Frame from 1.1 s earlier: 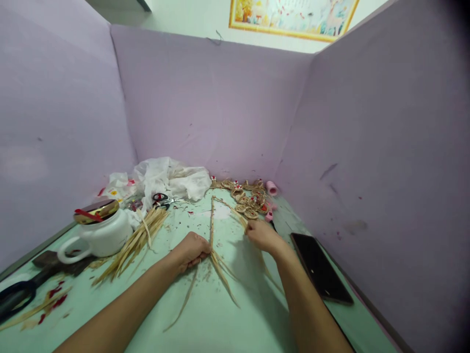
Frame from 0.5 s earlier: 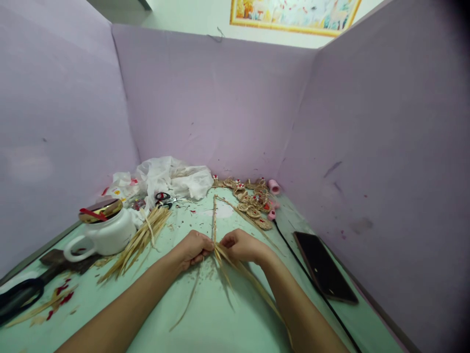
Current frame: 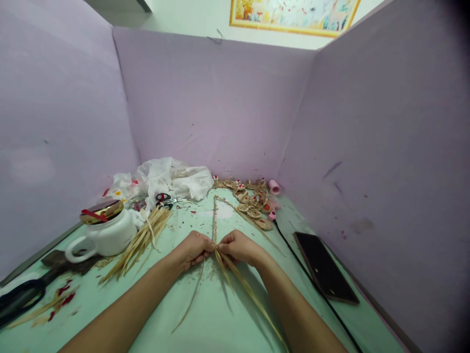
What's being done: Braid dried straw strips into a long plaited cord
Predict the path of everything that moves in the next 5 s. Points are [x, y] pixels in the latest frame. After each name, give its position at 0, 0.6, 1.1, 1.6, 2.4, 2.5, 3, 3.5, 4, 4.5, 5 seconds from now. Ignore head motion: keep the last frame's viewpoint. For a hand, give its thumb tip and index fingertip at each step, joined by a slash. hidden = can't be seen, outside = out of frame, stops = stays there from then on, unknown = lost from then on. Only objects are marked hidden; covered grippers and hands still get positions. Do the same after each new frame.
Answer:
dried straw strip: [248, 289] [244, 289] [252, 281] [207, 294] [179, 285] [179, 286] [186, 297] [188, 304] [185, 303] [190, 306] [185, 302]
left hand: [215, 247]/[211, 251] [215, 250]/[210, 254] [212, 252]/[212, 255] [212, 249]/[210, 254] [217, 251]/[215, 255] [217, 250]/[217, 256] [214, 251]/[212, 257] [210, 251]/[207, 256] [213, 252]/[208, 259] [215, 251]/[212, 256] [223, 256]/[222, 260]
right hand: [220, 252]/[221, 258] [219, 251]/[218, 251] [222, 252]/[223, 253] [223, 253]/[219, 258] [216, 253]/[216, 248] [218, 257]/[215, 249] [218, 245]/[217, 250] stops

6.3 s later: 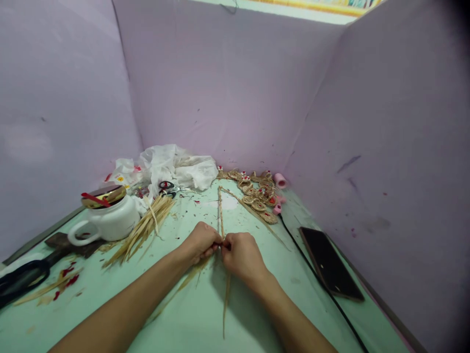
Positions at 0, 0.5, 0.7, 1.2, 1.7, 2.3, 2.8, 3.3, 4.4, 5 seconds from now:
braided straw cord: [222, 222] [222, 221] [222, 221] [221, 222] [220, 221] [219, 222] [220, 222] [219, 222] [220, 233] [220, 221]
dried straw strip: [181, 285] [183, 285] [184, 285] [221, 287] [254, 290] [250, 287] [254, 283] [254, 306] hidden hidden
dried straw strip: [263, 222] [263, 222] [263, 222] [263, 222] [263, 222] [263, 222] [263, 222] [263, 222] [253, 217] [182, 253]
left hand: [221, 241]/[219, 244] [221, 241]/[217, 243] [220, 241]/[218, 244] [216, 249]/[216, 256] [220, 238]/[220, 246] [218, 247]/[216, 246] [221, 243]/[215, 244] [216, 248]/[215, 251] [255, 209]/[252, 207] [198, 241]/[190, 245]
right hand: [225, 247]/[222, 252] [229, 235]/[228, 241] [223, 240]/[224, 244] [222, 243]/[226, 246] [223, 244]/[226, 246] [225, 245]/[226, 248] [222, 242]/[225, 250] [221, 245]/[227, 248] [220, 247]/[222, 246] [220, 245]/[224, 249]

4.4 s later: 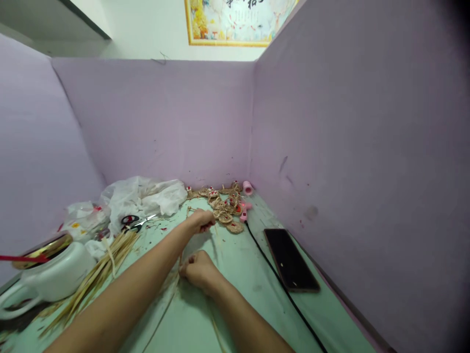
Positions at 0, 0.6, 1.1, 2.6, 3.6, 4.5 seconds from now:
braided straw cord: [181, 259] [178, 246] [176, 248] [176, 247] [178, 244] [178, 243]
dried straw strip: [211, 233] [127, 295] [74, 330] [117, 337] [153, 326] [180, 326]
left hand: [216, 224]/[211, 224] [151, 276]/[144, 282] [139, 279]/[125, 291] [172, 276]/[173, 279] [175, 274]/[172, 277] [177, 273]/[178, 268]

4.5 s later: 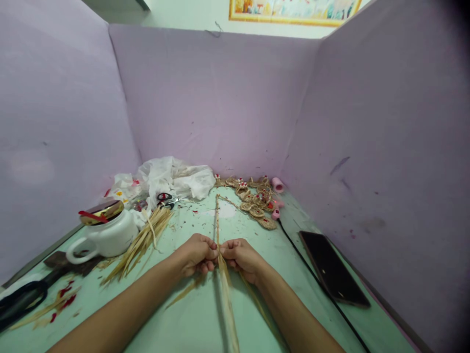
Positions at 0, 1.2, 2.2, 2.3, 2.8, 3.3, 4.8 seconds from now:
dried straw strip: [228, 306] [252, 306] hidden hidden hidden hidden hidden
left hand: [217, 255]/[218, 251] [218, 259]/[212, 257] [210, 259]/[211, 260] [210, 260]/[211, 262] [210, 260]/[213, 264] [198, 256]/[198, 257] [182, 253]/[176, 257]
right hand: [218, 253]/[221, 256] [224, 260]/[222, 262] [211, 253]/[213, 260] stops

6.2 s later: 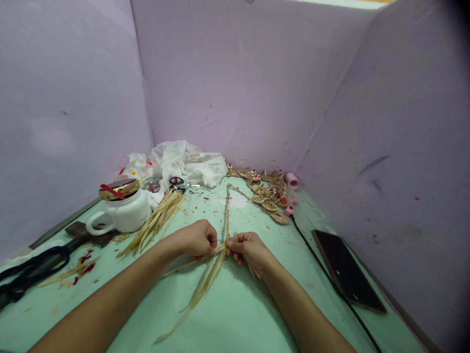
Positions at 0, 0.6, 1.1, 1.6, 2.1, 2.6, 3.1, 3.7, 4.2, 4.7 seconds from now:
dried straw strip: [187, 264] [188, 279] [239, 275] [272, 290] [251, 288] [255, 289] [253, 284] hidden hidden hidden
left hand: [209, 254]/[213, 255] [220, 246]/[219, 247] [227, 247]/[225, 252] [232, 246]/[228, 247] [225, 247]/[225, 249] [226, 246]/[226, 249] [229, 244]/[228, 247] [227, 247]/[224, 248] [229, 247]/[227, 249] [226, 244]/[223, 246]
right hand: [226, 244]/[228, 249] [226, 245]/[229, 249] [227, 247]/[229, 248] [226, 243]/[229, 244] [228, 245]/[228, 248] [228, 246]/[229, 245] [229, 244]/[230, 243] [233, 248]/[230, 249] [233, 255]/[227, 260] [233, 233]/[232, 240]

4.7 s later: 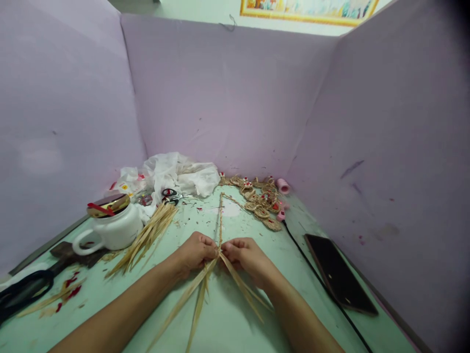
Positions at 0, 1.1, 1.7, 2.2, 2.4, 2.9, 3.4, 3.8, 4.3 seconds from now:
left hand: [217, 255]/[214, 258] [219, 270]/[216, 276] [215, 264]/[209, 263] [216, 261]/[213, 262] [217, 261]/[212, 262] [217, 260]/[214, 261] [217, 264]/[213, 270] [218, 260]/[220, 266] [221, 265]/[221, 267]
right hand: [224, 244]/[223, 251] [216, 262]/[218, 259] [221, 263]/[220, 265] [221, 262]/[219, 263] [221, 266]/[213, 265] [218, 261]/[220, 256] [223, 264]/[220, 251] [217, 255]/[228, 245] [215, 253]/[222, 258]

